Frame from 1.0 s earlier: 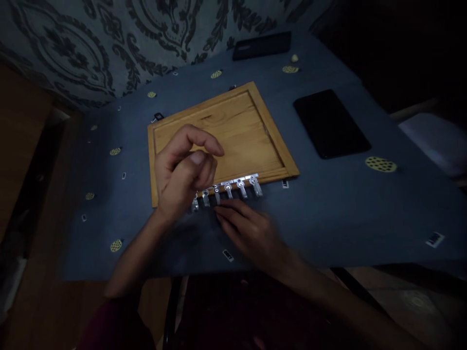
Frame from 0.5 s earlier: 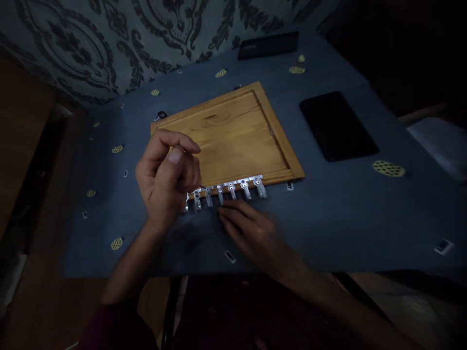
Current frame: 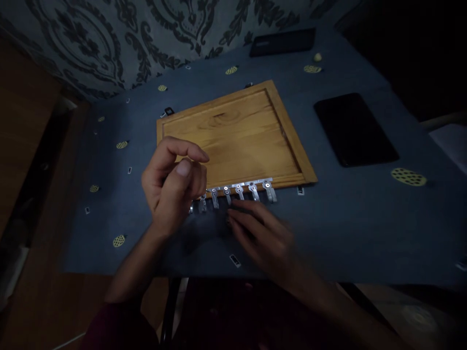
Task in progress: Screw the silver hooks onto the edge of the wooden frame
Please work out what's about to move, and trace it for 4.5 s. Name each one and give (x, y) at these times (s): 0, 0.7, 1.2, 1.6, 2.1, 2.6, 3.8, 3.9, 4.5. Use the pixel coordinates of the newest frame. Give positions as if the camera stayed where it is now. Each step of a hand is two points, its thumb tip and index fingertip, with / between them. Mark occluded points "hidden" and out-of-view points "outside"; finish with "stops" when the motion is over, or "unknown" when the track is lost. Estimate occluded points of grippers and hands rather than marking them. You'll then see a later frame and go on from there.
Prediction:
left hand: (198, 156)/(208, 161) (185, 150)/(188, 157) (126, 145)/(144, 153) (136, 154)/(147, 159) (130, 157)/(142, 162) (144, 161)/(153, 164) (147, 166)/(156, 169) (152, 168)/(161, 171) (135, 161)/(142, 164)
right hand: (233, 218)/(226, 213) (228, 226)/(220, 222) (204, 244)/(202, 247) (188, 240)/(190, 242) (195, 229)/(190, 226) (195, 226)/(189, 218) stops

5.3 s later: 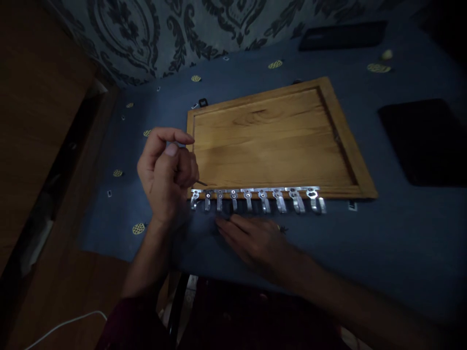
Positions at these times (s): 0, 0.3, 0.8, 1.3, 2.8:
yellow and black screwdriver: (187, 175) (172, 154) (222, 122) hidden (249, 133)
black smartphone: (428, 142) (428, 142) (428, 142) (431, 142) (440, 279)
left hand: (182, 135)/(191, 144) (143, 123)/(146, 126) (211, 90)/(212, 91) unknown
right hand: (223, 230)/(218, 224) (226, 232)/(217, 227) (277, 222)/(260, 216) (402, 158)/(465, 122) (411, 334)/outside

